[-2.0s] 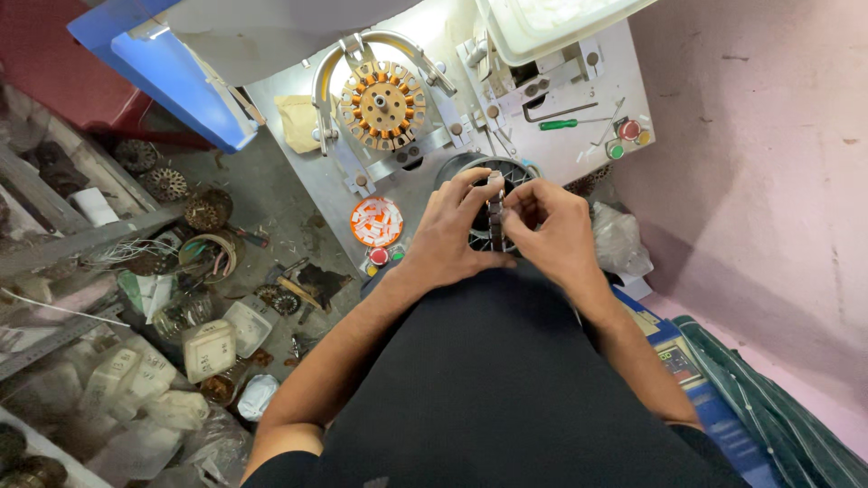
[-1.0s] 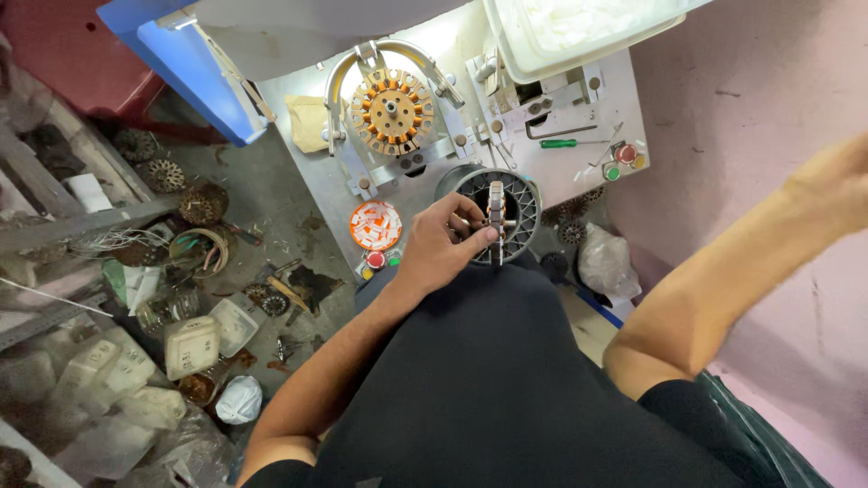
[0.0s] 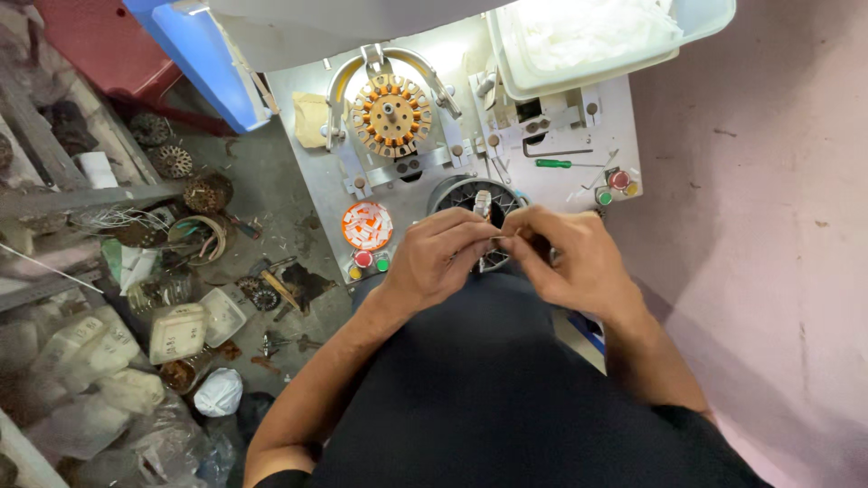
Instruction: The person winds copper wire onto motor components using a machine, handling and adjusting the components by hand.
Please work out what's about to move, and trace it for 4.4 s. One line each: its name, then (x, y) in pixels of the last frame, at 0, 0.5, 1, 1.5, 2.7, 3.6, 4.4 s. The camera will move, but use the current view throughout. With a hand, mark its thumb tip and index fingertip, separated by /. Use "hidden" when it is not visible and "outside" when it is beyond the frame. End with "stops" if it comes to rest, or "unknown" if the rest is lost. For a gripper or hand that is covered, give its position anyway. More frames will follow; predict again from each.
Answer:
dark copper-wound stator with shaft: (481, 224) (481, 224) (481, 224) (477, 232) (479, 242) (477, 238) (474, 233)
small white insulation piece: (499, 235) (533, 251) (527, 253) (488, 229) (479, 237) (477, 240) hidden
left hand: (490, 243)/(492, 230) (523, 261)/(529, 246) (520, 258)/(524, 250) (472, 230)/(465, 218) (458, 238)/(463, 232) (459, 244)/(462, 238) (465, 245)/(463, 233)
right hand: (512, 244)/(511, 232) (538, 260)/(544, 248) (530, 259)/(535, 249) (496, 234)/(499, 219) (490, 239)/(491, 233) (488, 244)/(491, 241) (482, 234)/(485, 232)

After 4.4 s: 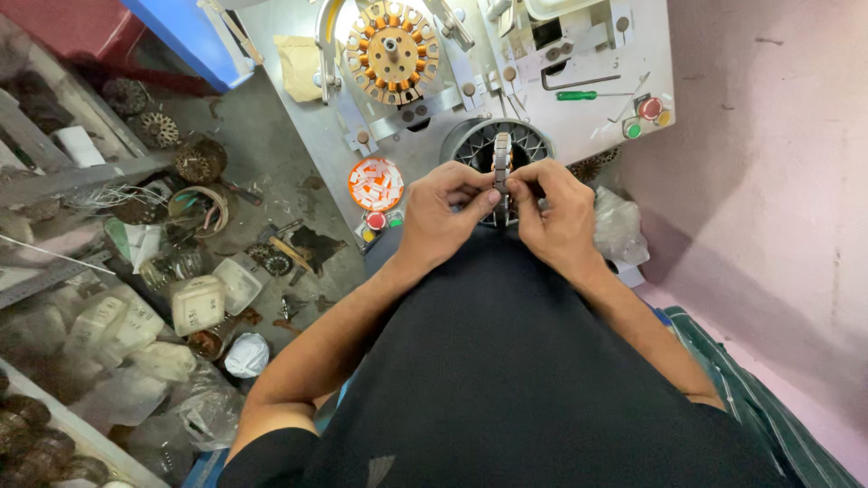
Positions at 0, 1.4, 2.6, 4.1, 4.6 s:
dark copper-wound stator with shaft: (502, 179) (503, 183) (501, 195) (643, 66) (643, 64)
bright copper-wound stator with shaft: (393, 49) (393, 49) (393, 49) (407, 65) (395, 71)
left hand: (500, 194)/(496, 181) (485, 189)/(489, 183) (490, 213)/(482, 196) (393, 80)/(366, 40) (420, 131)/(378, 80)
right hand: (518, 181)/(523, 179) (508, 191)/(511, 186) (518, 202)/(515, 187) (648, 83)/(687, 51) (418, 11)/outside

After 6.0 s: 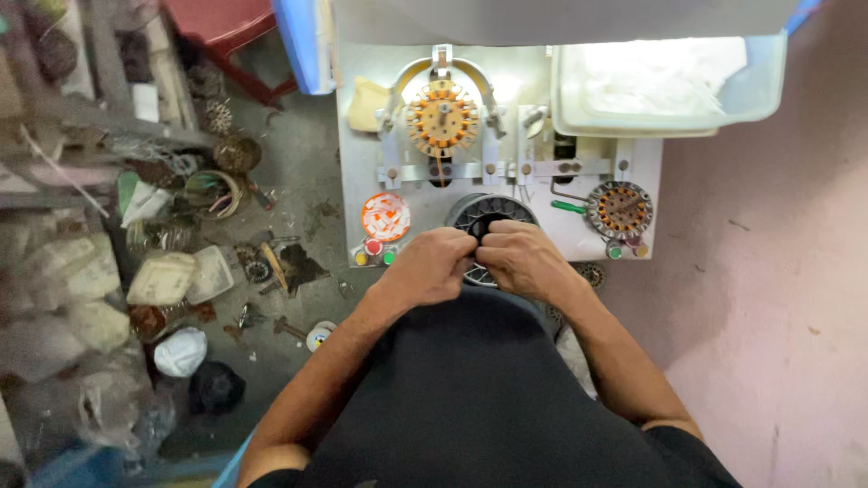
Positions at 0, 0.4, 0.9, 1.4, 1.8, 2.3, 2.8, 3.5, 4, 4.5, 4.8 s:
thin metal rod tool: hidden hidden (559, 200) (495, 201) (464, 188) (446, 194) (432, 205) (437, 197) (434, 196) (467, 180) (504, 201)
left hand: (468, 261)/(462, 258) (491, 270)/(493, 265) (421, 231)/(417, 216) (470, 178)/(472, 178) (453, 165)/(454, 153) (441, 161)/(436, 150) (439, 159)/(433, 146) (430, 164)/(429, 147) (439, 159)/(434, 145) (442, 182)/(439, 183) (463, 125)/(450, 110)
right hand: (489, 265)/(493, 264) (477, 120)/(477, 94) (531, 227)/(533, 221) (502, 217)/(504, 213) (473, 209)/(473, 199) (459, 196)/(456, 199) (451, 197)/(450, 202) (442, 203)/(437, 205) (436, 205)/(439, 195) (488, 196)/(497, 190) (537, 229)/(541, 229)

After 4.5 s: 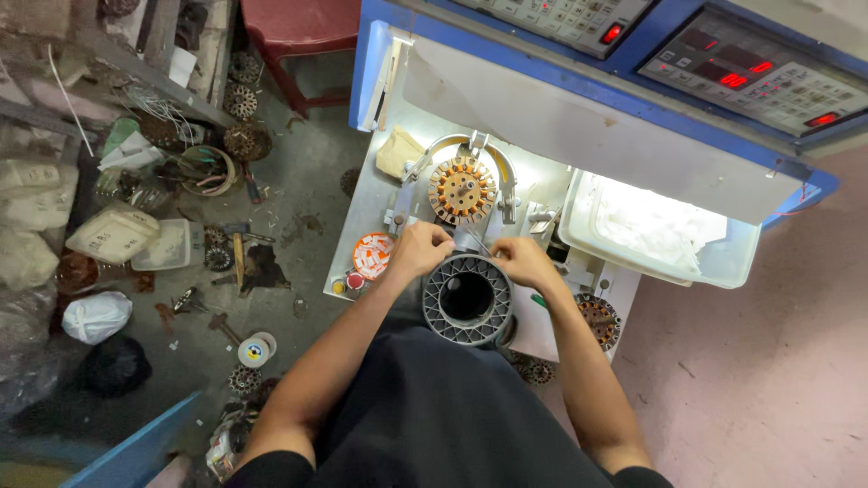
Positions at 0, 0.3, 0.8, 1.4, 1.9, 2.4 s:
dark copper-wound stator with shaft: (594, 323) (594, 323) (594, 323) (606, 331) (593, 341) (479, 446)
bright copper-wound stator with shaft: (462, 190) (474, 194) (473, 186) (503, 305) (534, 344) (548, 315)
thin metal rod tool: (480, 243) (509, 271) (560, 323) (612, 320) (612, 320) hidden
left hand: (453, 238)/(449, 237) (490, 197)/(482, 181) (504, 177)/(489, 184) (543, 319)/(541, 307) (564, 360)/(560, 349) (574, 334)/(567, 322)
right hand: (486, 263)/(494, 260) (519, 307)/(522, 308) (532, 341)/(535, 342) (598, 335)/(614, 336) (619, 349)/(621, 356) (497, 456)/(497, 464)

